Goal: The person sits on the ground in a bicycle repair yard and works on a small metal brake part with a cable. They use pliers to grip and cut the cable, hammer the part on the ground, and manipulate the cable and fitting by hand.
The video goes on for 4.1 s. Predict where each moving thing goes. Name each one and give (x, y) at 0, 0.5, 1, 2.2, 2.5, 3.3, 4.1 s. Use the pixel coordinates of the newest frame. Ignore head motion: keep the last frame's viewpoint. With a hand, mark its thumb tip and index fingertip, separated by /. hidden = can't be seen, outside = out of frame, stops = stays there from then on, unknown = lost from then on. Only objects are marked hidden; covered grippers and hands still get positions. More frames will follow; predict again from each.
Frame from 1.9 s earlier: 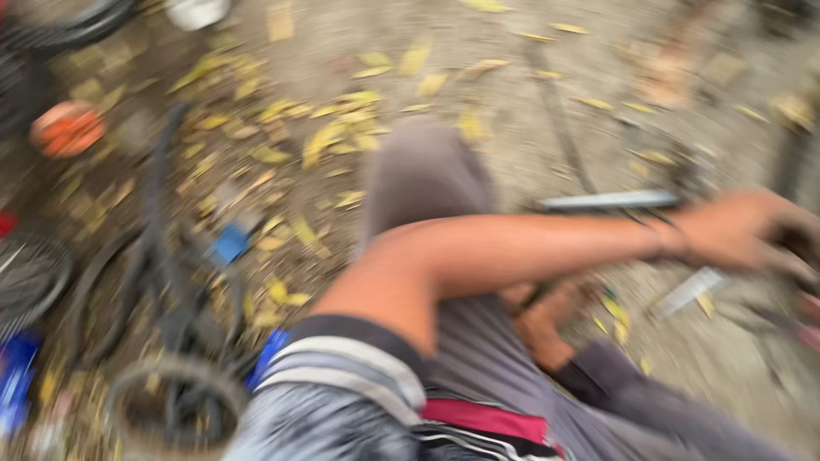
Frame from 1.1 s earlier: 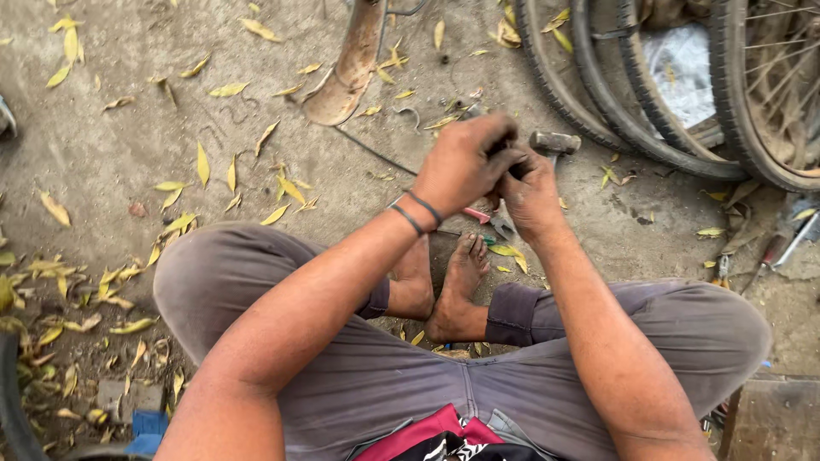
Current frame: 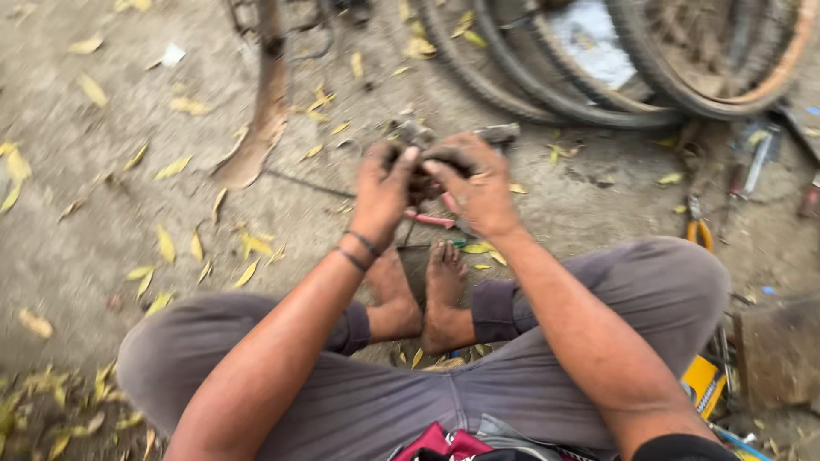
pink-handled pliers: (442, 218) (442, 218) (442, 218) (539, 175) (479, 248) (509, 240) (555, 180)
thin dark brake rod with fitting: (414, 211) (420, 182) (408, 201) (387, 199) (404, 213) (442, 202) hidden
left hand: (412, 152)/(412, 159) (418, 152)/(422, 155) (436, 161)/(436, 151) (393, 145)/(409, 137) (420, 170)/(433, 161) (445, 203)/(463, 194) (438, 192)/(443, 173)
right hand: (426, 170)/(427, 158) (433, 173)/(430, 162) (467, 135)/(468, 138) (496, 214)/(490, 195) (479, 283)/(487, 260) (514, 282)/(528, 281) (521, 224)/(524, 233)

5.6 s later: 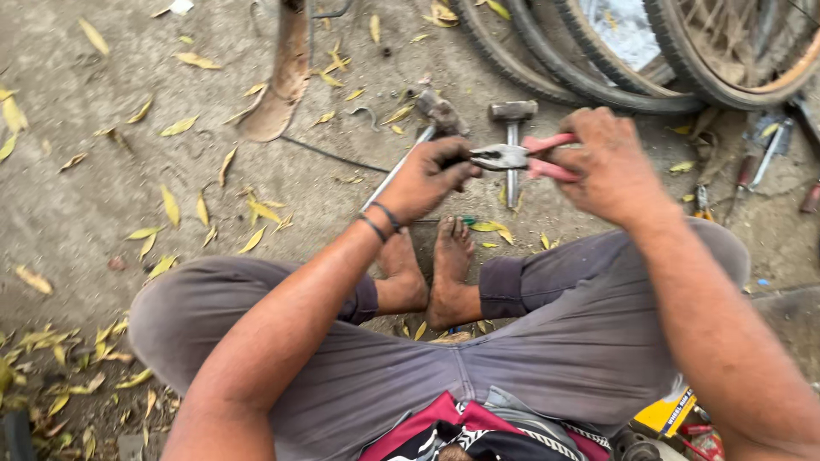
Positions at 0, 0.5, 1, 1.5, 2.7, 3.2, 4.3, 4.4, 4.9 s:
pink-handled pliers: (528, 158) (518, 181) (482, 202) (477, 199) (498, 194) (499, 163) (506, 158) (491, 184) (518, 149)
thin dark brake rod with fitting: (461, 164) (460, 196) (452, 176) (429, 196) (453, 165) (431, 188) (428, 192) (425, 191) (453, 168)
left hand: (473, 165)/(476, 166) (472, 197)/(472, 193) (463, 171)/(467, 170) (454, 166)/(456, 169) (460, 170)/(463, 174) (460, 168)/(462, 171) (462, 174)/(467, 171) (458, 161)/(463, 160) (465, 169)/(472, 169)
right hand: (547, 185)/(551, 169) (539, 204)/(544, 180) (497, 247)/(492, 209) (483, 232)/(503, 226) (511, 222)/(534, 217) (509, 184)/(523, 166) (516, 183)/(524, 170) (493, 228)/(505, 209) (529, 173)/(534, 158)

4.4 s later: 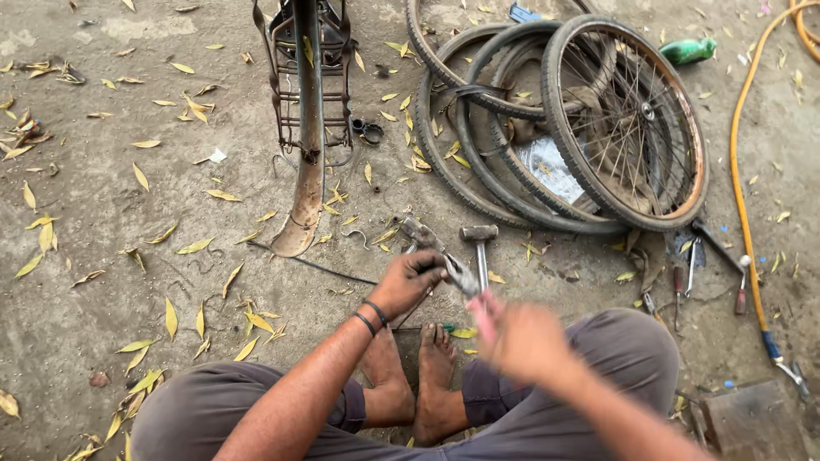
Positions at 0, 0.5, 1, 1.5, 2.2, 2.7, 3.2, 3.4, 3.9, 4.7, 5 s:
pink-handled pliers: (474, 296) (493, 267) (506, 258) (479, 300) (463, 312) stops
thin dark brake rod with fitting: (420, 301) (444, 281) (403, 291) (411, 269) (423, 238) (438, 271) (448, 272) (453, 263) (436, 268) (419, 286) (435, 266)
curved silver clamp bracket: hidden hidden hidden hidden (400, 196) (434, 233) (435, 237) (434, 231) (417, 225) (409, 234) (407, 233)
left hand: (447, 275)/(451, 274) (454, 282)/(459, 282) (421, 232)/(422, 227) (476, 276)/(477, 268) (443, 234)/(446, 227) (444, 255)/(453, 247) (453, 243)/(463, 253) (456, 245)/(456, 246) (437, 235)/(436, 251) (423, 240)/(435, 249) (430, 254)/(430, 252)
right hand: (482, 332)/(490, 315) (506, 284)/(509, 272) (494, 279)/(493, 270) (411, 254)/(414, 239) (390, 207)/(396, 206) (452, 262)/(455, 255) (458, 265)/(460, 257) (459, 261)/(461, 253) (442, 262)/(442, 254) (426, 279)/(432, 259) (452, 260)/(457, 249)

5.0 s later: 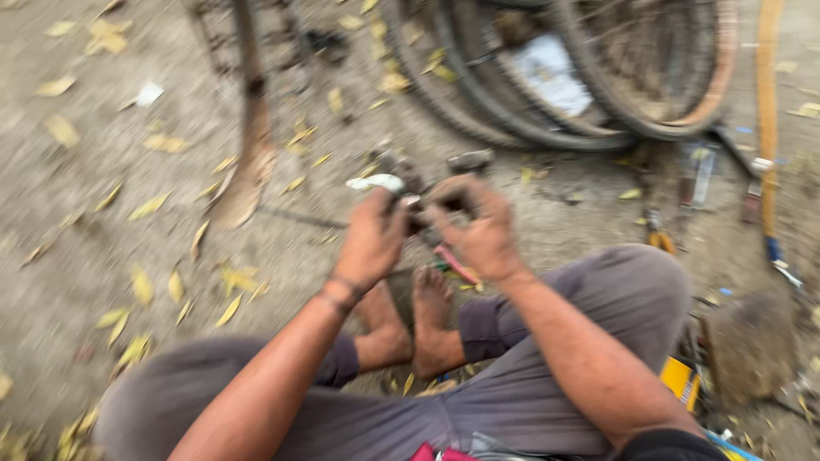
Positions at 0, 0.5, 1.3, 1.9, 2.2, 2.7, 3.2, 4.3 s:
thin dark brake rod with fitting: (413, 220) (430, 217) (434, 221) (436, 224) (434, 223) (435, 221) (435, 224) (415, 243)
curved silver clamp bracket: (377, 182) (406, 192) (410, 192) (418, 182) (414, 182) (440, 176) (444, 179) (407, 225)
left hand: (407, 205)/(406, 202) (431, 211)/(429, 214) (432, 217)/(427, 217) (434, 222)/(430, 206) (432, 221)/(431, 199) (431, 219)/(430, 179) (433, 216)/(429, 182) (416, 232)/(408, 197)
right hand: (430, 213)/(435, 200) (438, 210)/(435, 195) (443, 212)/(446, 199) (435, 211)/(443, 202) (437, 209)/(441, 200) (436, 203)/(444, 198) (435, 206)/(441, 201) (419, 231)/(427, 220)

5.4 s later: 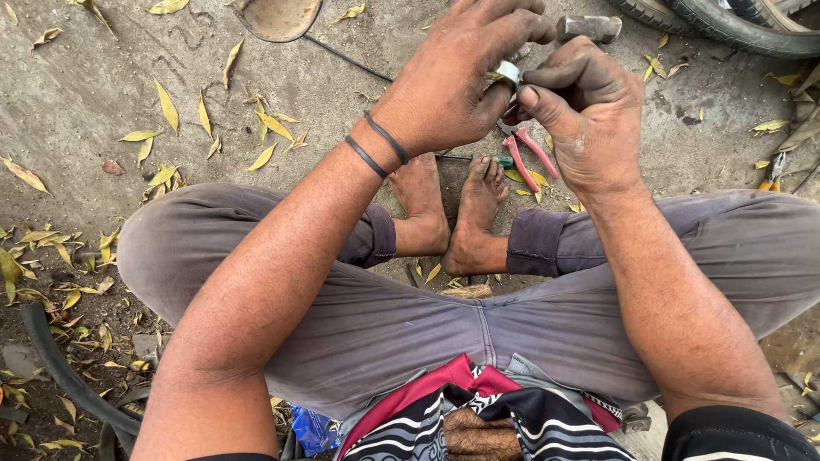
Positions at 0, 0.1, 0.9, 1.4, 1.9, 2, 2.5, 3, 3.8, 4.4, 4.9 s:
pink-handled pliers: (521, 147) (521, 147) (521, 147) (521, 147) (521, 147) (521, 147) (486, 134) hidden hidden hidden (697, 57)
thin dark brake rod with fitting: (510, 109) (513, 109) (513, 100) (506, 123) (490, 90) (496, 92) (509, 82) (460, 142) (495, 148) (489, 94) (505, 117)
curved silver clamp bracket: (507, 72) (526, 57) (513, 41) (551, 30) (486, 8) (506, 16) (527, 18) (501, 36) (489, 63) (467, 24) (513, 46)
left hand: (503, 89)/(546, 26) (501, 88)/(540, 29) (483, 61)/(504, 3) (523, 89)/(545, 61) (516, 35)/(532, 53) (511, 39)/(533, 48) (512, 83)/(553, 53) (522, 94)/(529, 87) (535, 86)/(543, 90) (502, 48)/(505, 75) (519, 46)/(536, 103)
right hand: (521, 91)/(535, 91) (523, 89)/(543, 93) (525, 81)/(536, 83) (523, 72)/(547, 91) (553, 74)/(557, 72) (520, 124)/(537, 110) (506, 139)/(531, 120) (603, 96)/(623, 101) (708, 40)/(717, 92) outside/(734, 2) outside

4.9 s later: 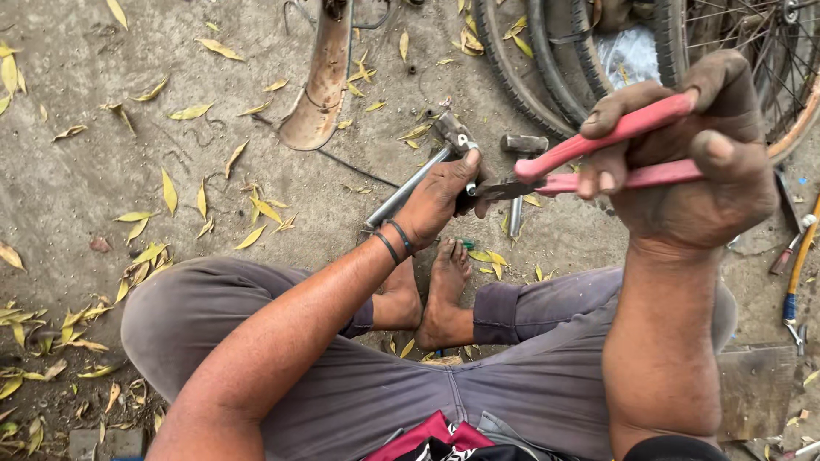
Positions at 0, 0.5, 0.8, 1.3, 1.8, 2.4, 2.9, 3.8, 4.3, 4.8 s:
pink-handled pliers: (577, 164) (508, 169) (497, 178) (532, 174) hidden hidden hidden (500, 279) (511, 277) (581, 225)
thin dark brake rod with fitting: (466, 202) (471, 215) (475, 220) (478, 203) hidden hidden hidden hidden hidden hidden
curved silver clamp bracket: (469, 154) (479, 159) (482, 163) (463, 158) (440, 164) hidden hidden hidden hidden hidden
left hand: (473, 153)/(489, 193) (483, 169)/(489, 214) (487, 171)/(484, 219) (479, 170)/(485, 197) (529, 173)/(525, 153) (565, 231)/(569, 178) (555, 235)/(537, 214) (553, 222)/(539, 195) (556, 253)/(564, 202) (532, 231)/(531, 198)
right hand: (717, 138)/(686, 106) (644, 136)/(571, 94) (621, 154)/(553, 127) (600, 53)/(615, 72) (530, 88)/(570, 104) (595, 150)/(608, 152) (571, 199)/(614, 124) (520, 174)/(599, 130) (558, 207)/(522, 170) (644, 178)/(651, 110)

